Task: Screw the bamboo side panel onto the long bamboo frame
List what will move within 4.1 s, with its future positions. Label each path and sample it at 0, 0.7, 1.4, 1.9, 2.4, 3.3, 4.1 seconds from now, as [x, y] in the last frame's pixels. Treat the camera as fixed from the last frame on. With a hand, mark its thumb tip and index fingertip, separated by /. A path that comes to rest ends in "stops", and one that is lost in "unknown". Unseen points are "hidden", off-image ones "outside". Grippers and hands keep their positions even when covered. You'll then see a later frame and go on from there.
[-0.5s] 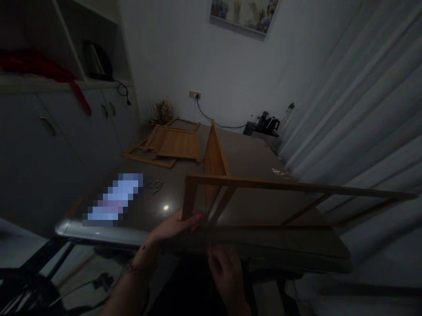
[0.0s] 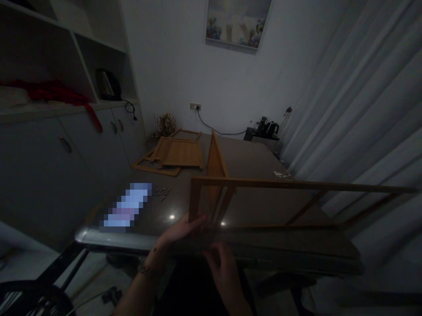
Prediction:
small metal hex key: [206, 248] hidden hidden [214, 238] stops
left hand: [208, 216]/[200, 231] [215, 213]/[207, 169] [229, 192]/[227, 165] stops
right hand: [207, 252]/[209, 251] [209, 253]/[204, 248] [208, 256]/[208, 249] [216, 246]/[211, 242] [214, 251]/[209, 250] [217, 244]/[212, 255] [213, 251]/[209, 247]

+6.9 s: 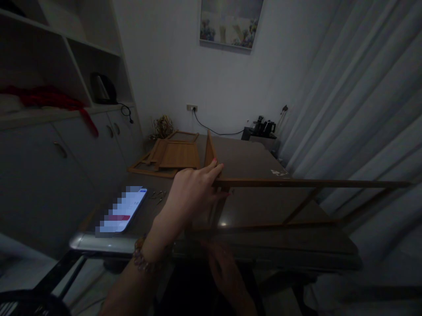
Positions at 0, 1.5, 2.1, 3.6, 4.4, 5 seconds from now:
left hand: [226, 192]/[222, 166] [226, 193]/[222, 166] [226, 193]/[222, 166] [226, 193]/[222, 167] [226, 193]/[222, 166] [229, 179]/[223, 167]
right hand: [210, 255]/[201, 244] [207, 252]/[203, 251] [212, 256]/[205, 250] [214, 254]/[205, 245] [212, 250]/[213, 258] [213, 249]/[212, 257]

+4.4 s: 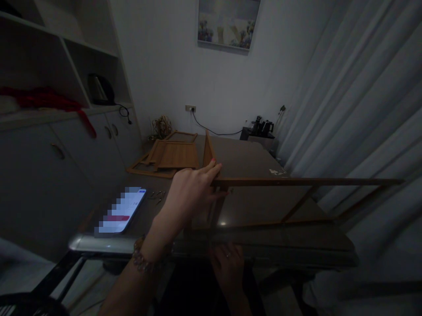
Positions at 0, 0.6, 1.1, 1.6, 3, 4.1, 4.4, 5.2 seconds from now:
left hand: [225, 192]/[221, 165] [227, 178]/[222, 167] [231, 200]/[221, 165] [224, 196]/[221, 165] [226, 179]/[222, 166] [236, 198]/[223, 165] [223, 197]/[221, 165] [223, 197]/[221, 165]

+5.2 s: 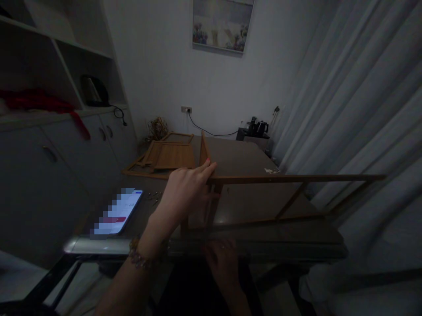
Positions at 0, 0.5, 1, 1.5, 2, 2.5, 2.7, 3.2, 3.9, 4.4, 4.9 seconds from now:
left hand: [218, 194]/[216, 164] [218, 194]/[216, 164] [218, 193]/[216, 165] [218, 193]/[216, 164] [218, 194]/[216, 164] [219, 193]/[216, 164] [219, 193]/[216, 164] [219, 192]/[216, 164] [219, 192]/[216, 164] [220, 192]/[215, 164] [224, 183]/[216, 165]

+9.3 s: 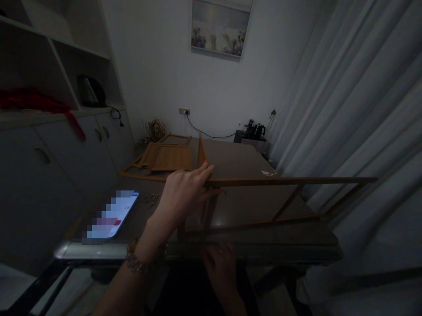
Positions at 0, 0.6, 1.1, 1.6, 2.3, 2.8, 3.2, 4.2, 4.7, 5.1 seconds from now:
right hand: [204, 248]/[202, 256] [205, 248]/[203, 256] [204, 248]/[203, 256] [205, 249]/[203, 256] [203, 251]/[202, 240] [202, 259]/[197, 245] [202, 256]/[197, 248] [204, 254]/[199, 251] [205, 253]/[201, 245] [203, 251]/[195, 242]

